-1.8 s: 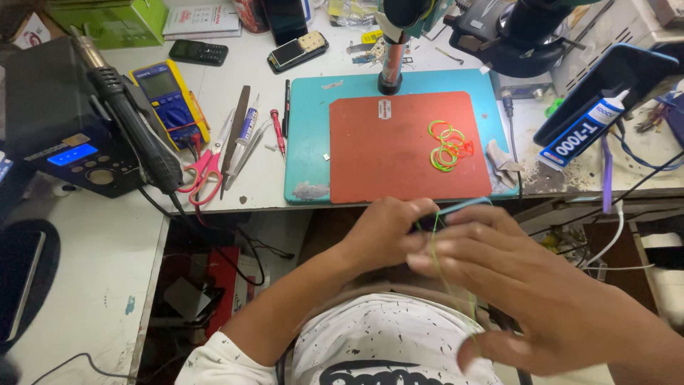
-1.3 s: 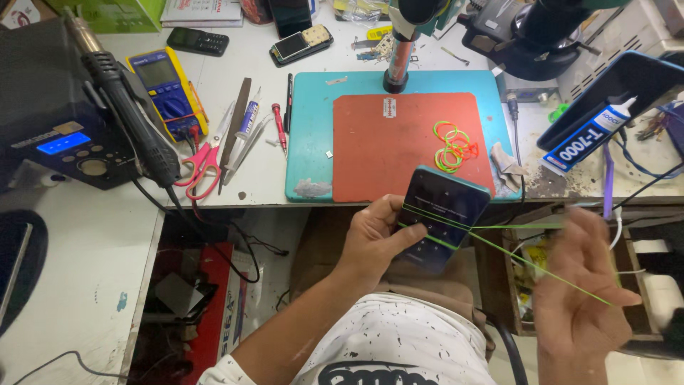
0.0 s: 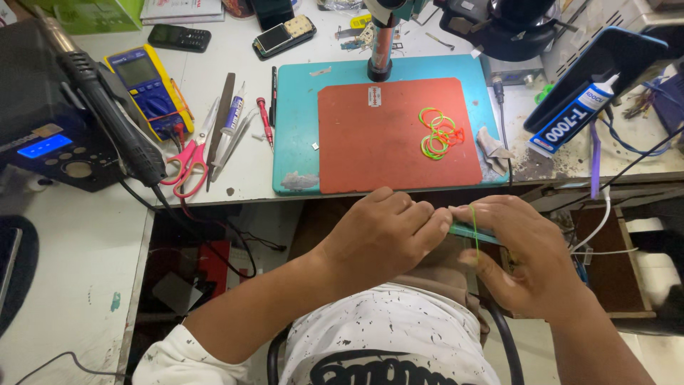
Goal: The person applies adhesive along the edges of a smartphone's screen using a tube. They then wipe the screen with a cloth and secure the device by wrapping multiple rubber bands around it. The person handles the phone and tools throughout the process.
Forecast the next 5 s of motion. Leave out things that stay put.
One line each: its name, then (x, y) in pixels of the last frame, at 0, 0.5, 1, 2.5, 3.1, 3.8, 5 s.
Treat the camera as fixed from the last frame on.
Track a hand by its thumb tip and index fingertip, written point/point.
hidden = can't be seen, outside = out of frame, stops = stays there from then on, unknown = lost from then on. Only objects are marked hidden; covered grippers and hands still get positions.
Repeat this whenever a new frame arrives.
smartphone with teal frame: (462, 230) (414, 227) (411, 233) (418, 220) (411, 218) (389, 225) (331, 246)
green rubber band: (474, 230) (419, 202) (413, 211) (419, 208) (412, 206) (390, 216) (329, 234)
left hand: (423, 232)/(436, 216) (404, 227)/(407, 213) (402, 235)/(403, 221) (379, 203)/(373, 190) (380, 213)/(374, 203) (379, 232)/(381, 220) (326, 242)/(325, 231)
right hand: (459, 250)/(463, 209) (455, 227)/(470, 210) (450, 227)/(457, 225) (421, 261)/(425, 217) (415, 262)/(422, 220) (404, 268)/(426, 211) (479, 98)/(480, 87)

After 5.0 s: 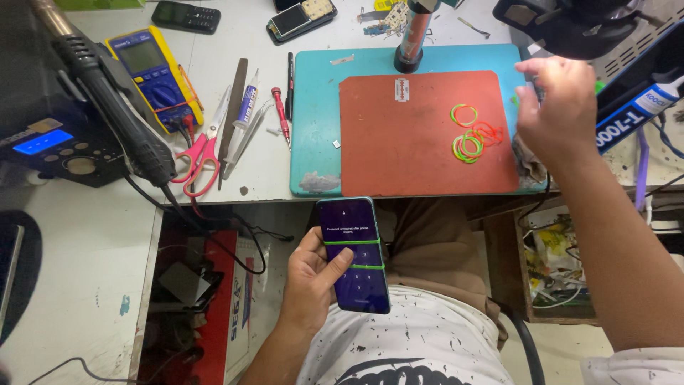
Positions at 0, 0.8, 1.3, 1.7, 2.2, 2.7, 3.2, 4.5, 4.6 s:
smartphone with teal frame: (354, 255) (366, 250) (389, 249) (362, 255) (357, 256) (355, 255) (356, 255) (372, 237) (371, 233)
green rubber band: (352, 242) (368, 240) (392, 237) (364, 246) (359, 247) (358, 246) (359, 246) (372, 232) (372, 230)
green rubber band: (518, 98) (505, 113) (505, 113) (500, 112) (494, 110) (448, 89) stops
red rubber band: (488, 134) (486, 134) (471, 196) (484, 123) (491, 122) (497, 121) stops
left hand: (350, 250)/(347, 238) (364, 238)/(362, 218) (385, 233)/(386, 211) (356, 241)/(355, 222) (352, 241)/(350, 223) (351, 241)/(349, 224) (352, 241)/(351, 223) (367, 227)/(365, 197) (368, 226)/(366, 196)
right hand: (514, 95)/(516, 83) (497, 159)/(498, 133) (493, 193)/(496, 170) (495, 129)/(489, 113) (489, 127)/(495, 119) (475, 149)/(476, 143) (506, 122)/(509, 121) (416, 225)/(417, 223) (417, 223)/(417, 222)

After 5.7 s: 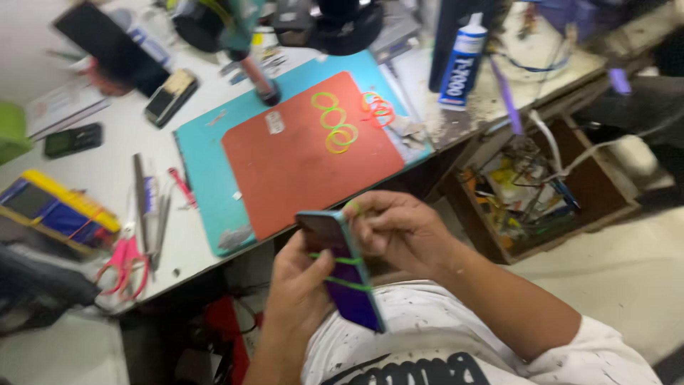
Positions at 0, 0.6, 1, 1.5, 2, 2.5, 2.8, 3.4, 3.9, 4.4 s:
smartphone with teal frame: (342, 269) (317, 227) (323, 242) (286, 225) (314, 228) (363, 266) (356, 258) (376, 276) (376, 255) (384, 256)
green rubber band: (342, 259) (305, 217) (293, 238) (275, 269) (324, 256) (361, 294) (353, 288) (374, 301) (379, 281) (374, 286)
green rubber band: (352, 209) (365, 214) (329, 236) (356, 246) (414, 206) (388, 295) (437, 254) (394, 275) (424, 227) (406, 248)
left hand: (324, 258)/(326, 231) (294, 232)/(281, 218) (329, 265)/(313, 241) (285, 240)/(262, 229) (310, 224)/(303, 215) (373, 259)/(367, 239) (346, 247)/(348, 229) (394, 272)/(392, 252) (376, 254)/(366, 236) (373, 270)/(372, 255)
right hand: (378, 215)/(351, 207) (358, 233)/(358, 203) (343, 247)/(325, 229) (444, 315)/(430, 317) (638, 295)/(558, 171) (424, 370)/(362, 301) (606, 327)/(587, 328) (412, 340)/(360, 276) (510, 220)/(468, 188) (398, 271)/(384, 234)

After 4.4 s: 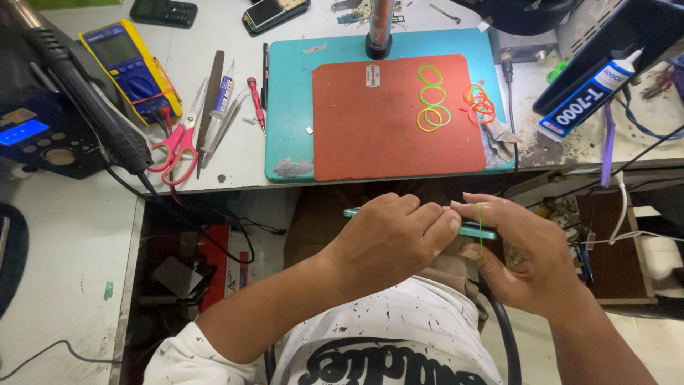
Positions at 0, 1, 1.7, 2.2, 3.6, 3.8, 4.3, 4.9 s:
smartphone with teal frame: (454, 227) (419, 232) (416, 268) (411, 221) (321, 144) (329, 163) (361, 222) (401, 260)
green rubber band: (427, 253) (413, 259) (386, 289) (394, 251) (339, 143) (344, 155) (361, 214) (405, 264)
green rubber band: (480, 227) (427, 202) (449, 265) (434, 198) (287, 144) (301, 183) (354, 265) (386, 307)
green rubber band: (437, 115) (437, 115) (437, 115) (437, 115) (438, 112) (481, 88) (453, 141) (445, 229)
left hand: (437, 236)/(444, 222) (423, 226)/(419, 206) (427, 280)/(430, 173) (419, 223)/(420, 170) (280, 140)/(285, 131) (289, 159)/(292, 141) (355, 238)/(356, 198) (396, 233)/(407, 214)
right hand: (460, 246)/(463, 207) (469, 209)/(472, 181) (455, 215)/(452, 241) (517, 182)/(499, 179) (463, 115)/(469, 116) (494, 98)/(495, 94) (469, 145)/(477, 115) (468, 225)/(449, 221)

